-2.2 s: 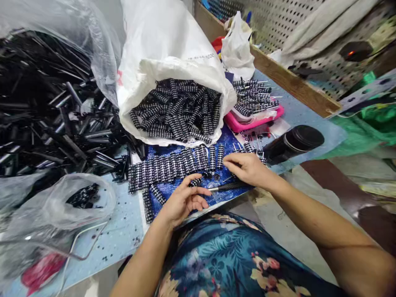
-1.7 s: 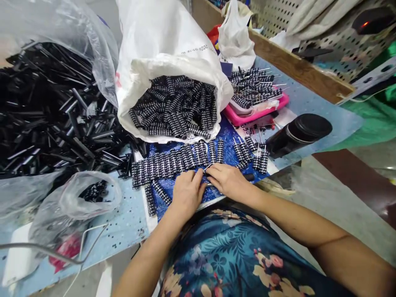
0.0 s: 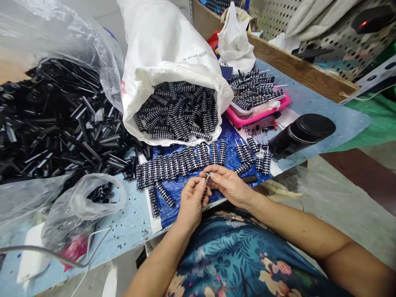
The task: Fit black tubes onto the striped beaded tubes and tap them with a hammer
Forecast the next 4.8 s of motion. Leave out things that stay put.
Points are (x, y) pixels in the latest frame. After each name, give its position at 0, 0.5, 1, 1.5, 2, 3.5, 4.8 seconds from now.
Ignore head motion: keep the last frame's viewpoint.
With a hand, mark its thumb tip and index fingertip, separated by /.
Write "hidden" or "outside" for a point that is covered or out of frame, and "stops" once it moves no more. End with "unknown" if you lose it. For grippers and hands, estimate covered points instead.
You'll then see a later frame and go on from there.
striped beaded tube on a pin: (204, 185) (195, 191) (208, 189) (208, 191) (196, 195) (196, 195) (188, 190)
left hand: (206, 180)/(206, 186) (196, 176)/(194, 177) (213, 184)/(215, 189) (212, 185)/(214, 191) (195, 180)/(196, 177) (199, 182)/(200, 182) (188, 177)/(193, 176)
right hand: (208, 177)/(202, 174) (217, 177)/(217, 175) (218, 169)/(211, 172) (216, 170)/(212, 174) (218, 178)/(212, 171) (201, 178)/(199, 175) (194, 167)/(192, 163)

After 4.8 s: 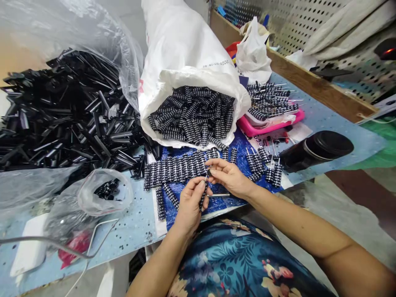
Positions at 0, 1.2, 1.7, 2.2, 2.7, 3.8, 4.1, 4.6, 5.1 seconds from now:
striped beaded tube on a pin: (203, 195) (196, 191) (194, 192) (197, 192) (196, 192) (198, 191) (203, 190) (215, 193) (231, 184)
left hand: (205, 181)/(207, 180) (194, 178)/(194, 172) (193, 178)/(193, 172) (196, 178)/(197, 173) (194, 179)/(195, 174) (200, 178)/(199, 172) (205, 178)/(206, 174) (224, 184)/(223, 184) (225, 183)/(220, 178)
right hand: (210, 172)/(206, 167) (200, 143)/(198, 144) (197, 145)/(196, 146) (202, 144)/(202, 144) (204, 142)/(204, 144) (204, 141)/(202, 142) (213, 152)/(214, 153) (225, 179)/(221, 175) (234, 198)/(235, 165)

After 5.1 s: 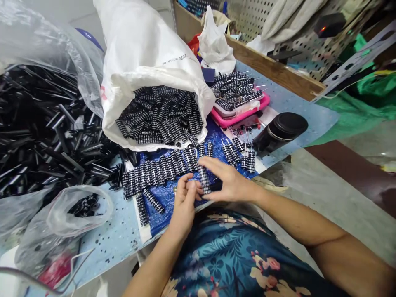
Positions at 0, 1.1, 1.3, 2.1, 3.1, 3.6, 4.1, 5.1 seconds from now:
striped beaded tube on a pin: (204, 180) (209, 153) stops
striped beaded tube on a pin: (228, 154) (228, 152) (219, 158) (171, 197) (175, 198) (172, 198) (161, 195) (168, 199)
left hand: (194, 181)/(193, 176) (196, 184)/(201, 187) (192, 175)/(192, 170) (168, 181)/(175, 181) (175, 185)/(182, 186) (169, 186)/(170, 176) (156, 182)/(160, 182) (165, 184)/(169, 183)
right hand: (205, 194)/(200, 162) (234, 158)/(223, 145) (223, 169)/(214, 149) (187, 146)/(191, 148) (180, 177)/(178, 178) (176, 181)/(173, 179) (176, 145)/(178, 146) (168, 176)/(169, 174)

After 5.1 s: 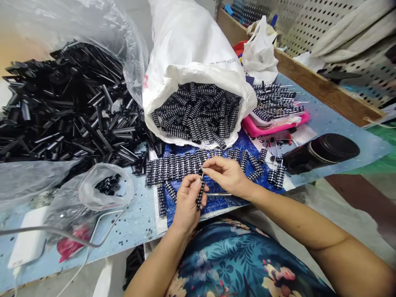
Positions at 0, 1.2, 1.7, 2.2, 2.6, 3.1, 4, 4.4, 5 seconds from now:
striped beaded tube on a pin: (200, 194) (196, 188) (226, 195) (235, 196) (300, 177) (312, 178) (258, 163) (265, 167) hidden
striped beaded tube on a pin: (256, 174) (256, 174) (256, 174) (256, 174) (256, 174) (244, 181) (218, 198) (202, 191) hidden
left hand: (201, 179)/(200, 179) (195, 176)/(193, 171) (226, 185)/(225, 184) (230, 184)/(223, 180) (263, 191)/(261, 181) (259, 183)/(261, 172) (224, 197)/(214, 186) (206, 188)/(193, 182) (175, 226)/(183, 215)
right hand: (204, 171)/(204, 170) (202, 167)/(201, 157) (230, 176)/(224, 175) (226, 221)/(227, 177) (281, 195)/(295, 163) (305, 193)/(297, 165) (248, 174)/(247, 149) (235, 211)/(232, 188) (176, 220)/(176, 225)

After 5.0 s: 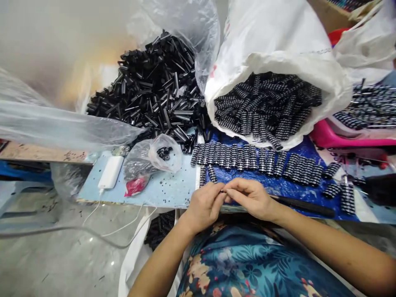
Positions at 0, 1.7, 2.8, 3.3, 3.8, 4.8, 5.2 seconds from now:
striped beaded tube on a pin: hidden (124, 169) (162, 207) (174, 209) (181, 211) (168, 214) (180, 211)
left hand: (221, 199)/(227, 194) (131, 161)/(132, 169) (156, 192)/(162, 192) (172, 193)/(179, 195) (183, 198)/(189, 202) (163, 200)/(171, 198) (177, 197)/(185, 196)
right hand: (225, 193)/(222, 199) (175, 191)/(171, 188) (174, 181)/(173, 183) (175, 181)/(173, 181) (186, 189)/(183, 186) (176, 186)/(175, 188) (177, 182)/(184, 182)

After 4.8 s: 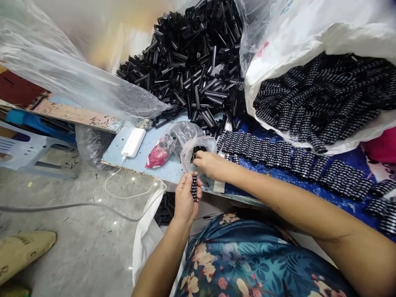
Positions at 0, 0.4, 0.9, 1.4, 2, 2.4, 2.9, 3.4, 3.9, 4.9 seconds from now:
striped beaded tube on a pin: (194, 188) (209, 188) (208, 190) (198, 186) (208, 189) (205, 188) (195, 184) (215, 186) (265, 192) outside
left hand: (193, 174)/(196, 175) (209, 175)/(213, 176) (207, 176)/(206, 172) (198, 174)/(198, 172) (210, 174)/(209, 172) (207, 176)/(206, 173) (190, 171)/(193, 167) (217, 177)/(219, 180) (276, 182)/(258, 179) outside
right hand: (201, 166)/(199, 168) (213, 160)/(214, 163) (210, 175)/(205, 166) (202, 156)/(199, 156) (213, 167)/(212, 166) (209, 168)/(209, 166) (199, 158)/(198, 159) (225, 165)/(218, 166) (263, 205)/(265, 171) outside

